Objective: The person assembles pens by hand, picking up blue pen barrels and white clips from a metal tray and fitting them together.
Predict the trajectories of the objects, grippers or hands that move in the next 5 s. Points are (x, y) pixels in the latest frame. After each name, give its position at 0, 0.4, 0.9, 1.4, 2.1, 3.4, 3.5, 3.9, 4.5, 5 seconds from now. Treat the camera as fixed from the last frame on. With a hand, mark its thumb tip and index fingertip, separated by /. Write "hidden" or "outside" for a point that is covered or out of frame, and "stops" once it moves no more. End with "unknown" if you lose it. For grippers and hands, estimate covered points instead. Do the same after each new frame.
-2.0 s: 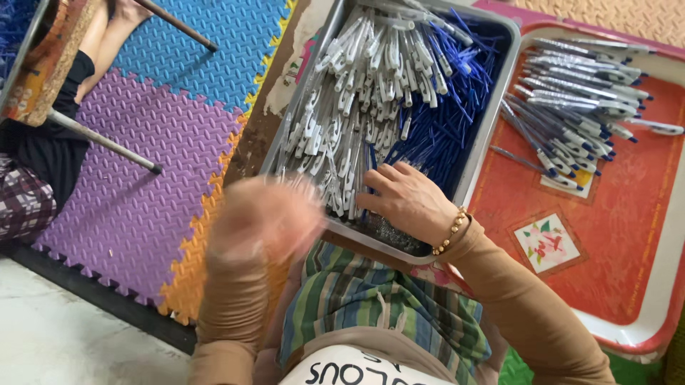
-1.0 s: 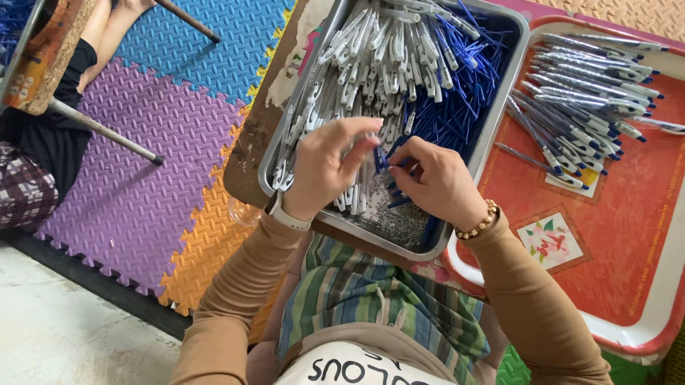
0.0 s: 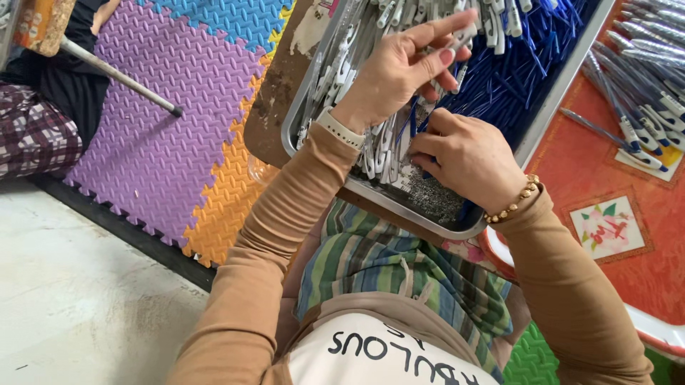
clear pen barrel with white clip: (449, 45) (456, 73) (451, 88) (439, 73) (443, 78) (451, 92) (453, 96) (452, 98) (457, 98) (471, 87)
small metal spring: hidden (449, 120) (469, 107) (471, 103) (468, 102) (492, 88) (495, 87) (486, 92) hidden hidden
blue pen plunger: hidden (494, 125) hidden hidden hidden hidden hidden hidden (523, 85) (533, 84)
left hand: (454, 57)/(471, 13) (462, 79)/(474, 63) (468, 120)/(484, 96) (465, 95)/(471, 95) (466, 101)/(466, 101) (470, 111)/(484, 108) (467, 115)/(487, 110) (464, 119)/(487, 112) (438, 115)/(492, 93) (467, 102)/(493, 74)
right hand: (412, 155)/(420, 153) (457, 125)/(460, 116) (477, 105)/(483, 106) (482, 106)/(489, 107) (465, 107)/(471, 93) (511, 85)/(513, 91) (517, 85)/(518, 90) (506, 93)/(506, 96) (527, 102)/(507, 54) (514, 81)/(524, 72)

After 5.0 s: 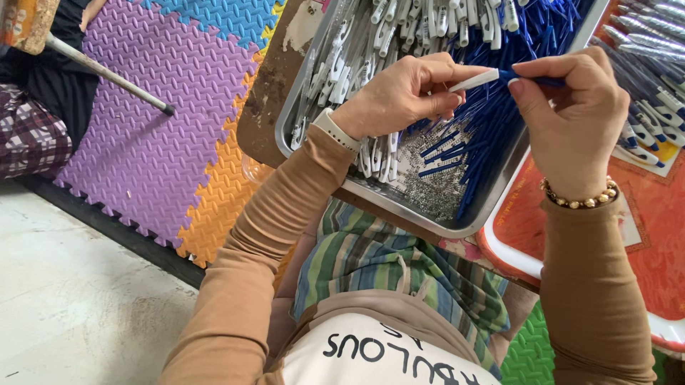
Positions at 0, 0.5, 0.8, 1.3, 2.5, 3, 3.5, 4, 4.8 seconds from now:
clear pen barrel with white clip: (469, 82) (473, 78) (460, 38) (457, 37) (471, 84) (470, 81) (471, 82) (470, 82) (473, 99)
blue pen plunger: (531, 79) (547, 72) hidden hidden hidden hidden hidden hidden (527, 93)
left hand: (465, 99)/(491, 69) (465, 100)/(489, 67) (452, 63)/(468, 26) (448, 61)/(464, 24) (460, 98)/(486, 77) (458, 97)/(484, 70) (458, 98)/(486, 75) (460, 97)/(485, 73) (463, 111)/(492, 93)
right hand: (512, 76)/(522, 67) (539, 62)/(532, 49) (532, 70)/(510, 66) (490, 93)/(510, 93) (673, 53)/(648, 71) (662, 56)/(645, 68) (662, 54)/(639, 72) (555, 78)/(515, 60) (583, 69)/(545, 14)

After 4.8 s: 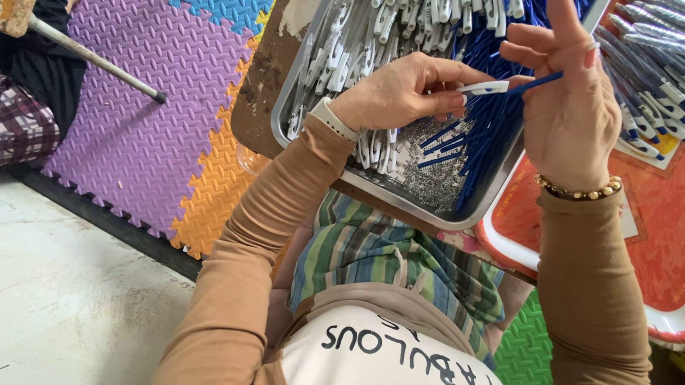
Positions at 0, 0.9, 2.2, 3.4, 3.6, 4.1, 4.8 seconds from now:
blue pen plunger: (534, 83) (530, 64) (532, 64) (527, 74) (524, 74) (515, 73) (522, 69)
left hand: (467, 102)/(497, 84) (467, 91)/(496, 66) (465, 91)/(495, 68) (468, 98)/(497, 75) (468, 96)/(496, 75) (467, 96)/(494, 72) (471, 95)/(498, 68)
right hand: (594, 59)/(555, 1) (560, 51)/(554, 58) (564, 53)/(578, 56) (557, 50)/(572, 75) (553, 48)/(570, 74) (537, 50)/(553, 73) (548, 52)/(563, 65)

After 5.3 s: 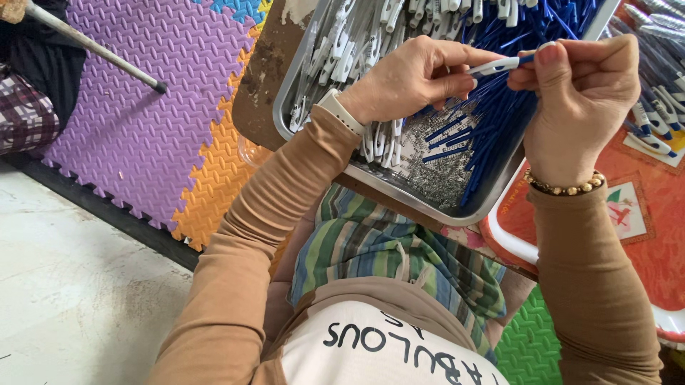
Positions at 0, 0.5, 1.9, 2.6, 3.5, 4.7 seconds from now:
clear pen barrel with white clip: (487, 68) (487, 69) (500, 66) (506, 68) stops
blue pen plunger: (527, 60) (522, 62) (545, 52) (561, 49) (559, 51) hidden
right hand: (549, 38)/(564, 56) (538, 41)/(558, 64) (570, 35)/(579, 46) (592, 34)/(601, 40) (591, 35)/(602, 44) (562, 43)/(567, 52)

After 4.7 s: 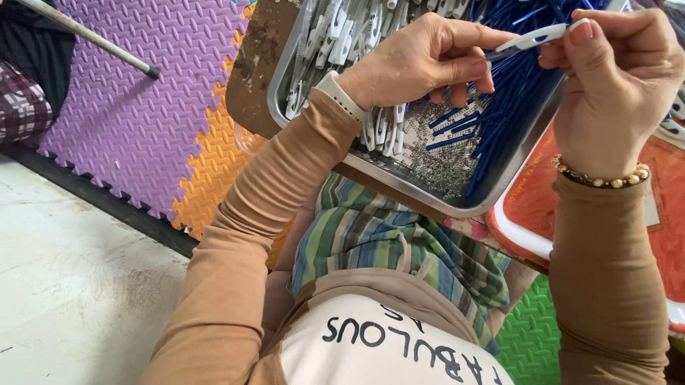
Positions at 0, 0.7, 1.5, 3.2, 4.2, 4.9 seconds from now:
clear pen barrel with white clip: (520, 44) (518, 45) (520, 46) (681, 32) hidden hidden
left hand: (488, 68)/(521, 39) (487, 71)/(520, 41) (489, 71)/(520, 42) (482, 10)/(495, 12) (460, 26)/(452, 25) (420, 52)/(420, 59)
right hand: (581, 18)/(586, 29) (575, 22)/(566, 28) (582, 20)/(574, 29) outside (478, 77)/(484, 76) (479, 74)/(478, 83)

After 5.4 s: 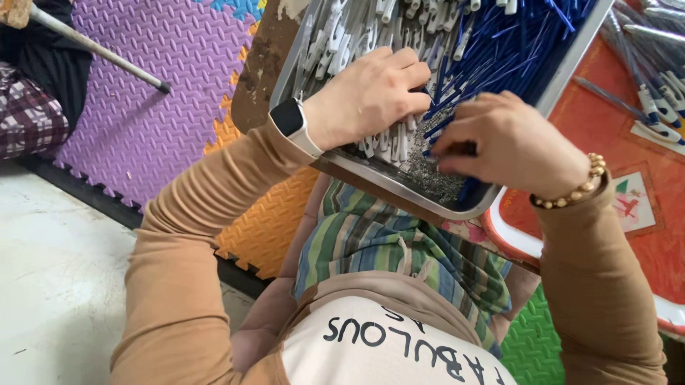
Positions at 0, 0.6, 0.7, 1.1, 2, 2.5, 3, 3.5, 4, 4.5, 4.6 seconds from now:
clear pen barrel with white clip: hidden (461, 56) (455, 55) (454, 53) (445, 50) (448, 58) (444, 61) (438, 49) (436, 53) stops
small metal springs: hidden hidden (458, 108) (478, 88) (469, 68) (470, 80) (464, 78) (470, 68) (468, 69) stops
blue pen plunger: hidden hidden (508, 110) (520, 99) hidden hidden hidden hidden hidden hidden hidden
left hand: (413, 102)/(405, 107) (463, 63)/(477, 48) (456, 62)/(472, 46) (453, 62)/(474, 44) (464, 72)/(463, 68) (466, 82)/(458, 82) (463, 81)/(456, 84) (462, 73)/(454, 75) (459, 72)/(453, 77) (463, 72)/(444, 80) (463, 74)/(452, 80)
right hand: (438, 163)/(441, 155) (455, 130)/(457, 129) (467, 107)/(472, 104) (483, 85)/(485, 78) (473, 71)/(479, 65) (481, 64)/(484, 89) (480, 63)/(480, 93) (477, 64)/(484, 80) (474, 69)/(470, 99) (471, 73)/(478, 78) (473, 70)/(483, 78)

